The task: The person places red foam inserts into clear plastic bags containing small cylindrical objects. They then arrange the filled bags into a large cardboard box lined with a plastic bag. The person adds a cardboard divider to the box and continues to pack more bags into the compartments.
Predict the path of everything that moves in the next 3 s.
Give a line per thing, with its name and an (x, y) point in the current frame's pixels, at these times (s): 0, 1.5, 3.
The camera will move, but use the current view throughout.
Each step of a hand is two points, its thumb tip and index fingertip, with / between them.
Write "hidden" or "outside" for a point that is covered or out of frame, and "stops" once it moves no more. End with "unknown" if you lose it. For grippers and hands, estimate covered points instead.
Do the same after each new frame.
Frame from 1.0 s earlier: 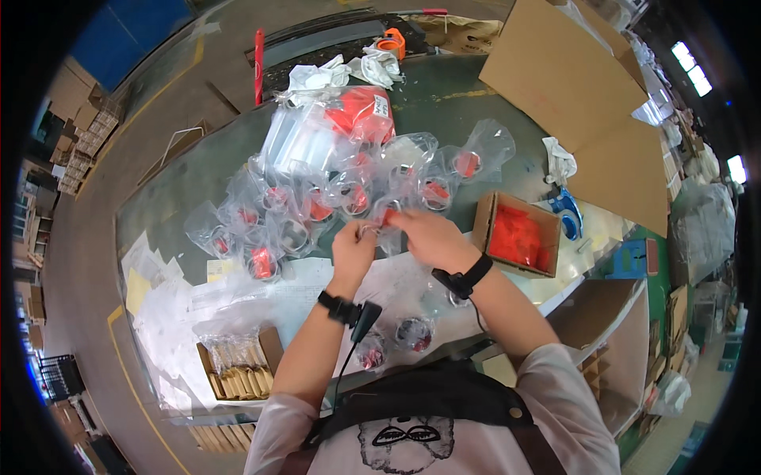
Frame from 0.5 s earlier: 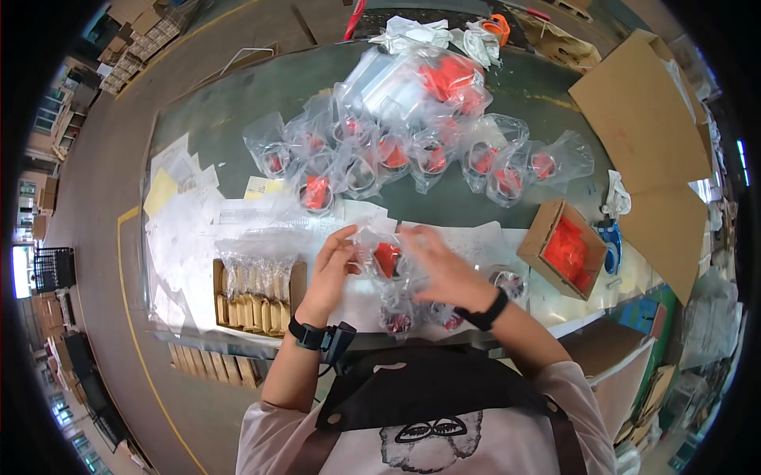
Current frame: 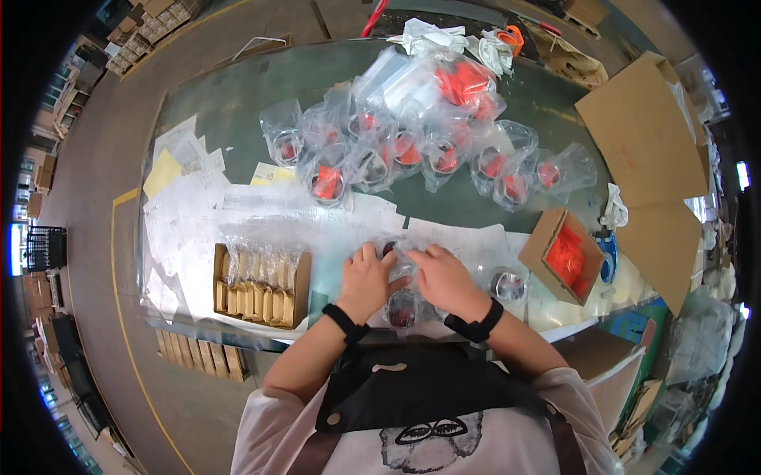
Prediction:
clear bag with cylinder and red foam: (396, 255) hidden (471, 275)
clear bag with cylinder and red foam: (444, 159) (445, 234) (458, 228)
clear bag with cylinder and red foam: (512, 188) (512, 188) (488, 238)
left hand: (400, 279)/(392, 254) (439, 267)/(441, 253) (463, 237)/(464, 222)
right hand: (416, 274)/(412, 253) (454, 254)/(452, 252) (492, 265)/(493, 243)

